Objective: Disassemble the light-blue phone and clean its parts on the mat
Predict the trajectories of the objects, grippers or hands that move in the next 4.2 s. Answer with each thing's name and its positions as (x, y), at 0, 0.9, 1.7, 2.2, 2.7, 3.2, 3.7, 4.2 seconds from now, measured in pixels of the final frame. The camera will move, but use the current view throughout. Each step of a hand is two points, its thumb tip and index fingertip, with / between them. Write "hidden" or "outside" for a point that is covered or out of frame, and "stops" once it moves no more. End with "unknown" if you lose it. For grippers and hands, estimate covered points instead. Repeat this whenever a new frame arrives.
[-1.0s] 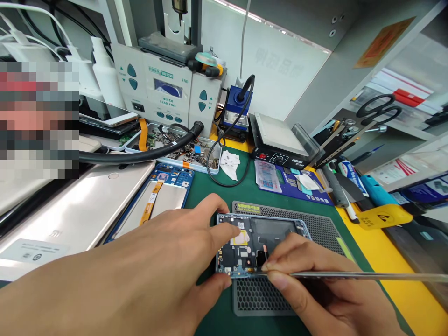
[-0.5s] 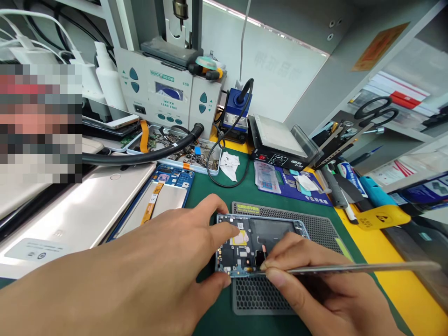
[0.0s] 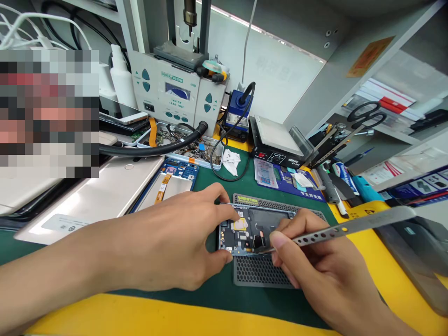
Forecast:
perforated metal tweezers: (333, 232) (315, 228) (317, 229) (317, 229) (318, 229) (322, 233) (328, 227) (327, 236)
right hand: (274, 235)/(284, 257) (260, 231)/(273, 257) (260, 231)/(273, 260) (260, 230)/(272, 259) (259, 231)/(272, 260) (265, 228)/(278, 257) (274, 231)/(281, 263) (268, 239)/(275, 264)

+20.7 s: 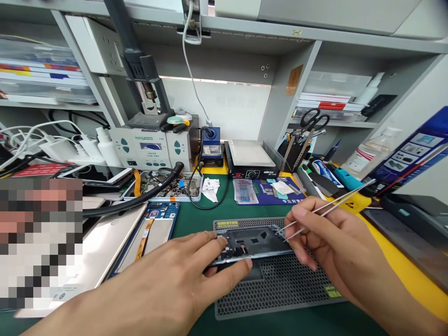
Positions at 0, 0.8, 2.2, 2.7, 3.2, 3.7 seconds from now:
opened light-blue phone: (251, 245) (233, 251) (231, 246) stops
perforated metal tweezers: (324, 209) (281, 216) (287, 224) (286, 223) (287, 224) (283, 222)
left hand: (205, 273)/(247, 262) (211, 292)/(237, 279) (218, 272)/(237, 266) (218, 277)/(234, 263) (217, 287)/(234, 264) (221, 279)/(238, 268)
right hand: (294, 209)/(297, 223) (247, 231)/(256, 260) (244, 238)/(254, 260) (245, 237)/(255, 260) (247, 239)/(256, 261) (243, 236)/(252, 258)

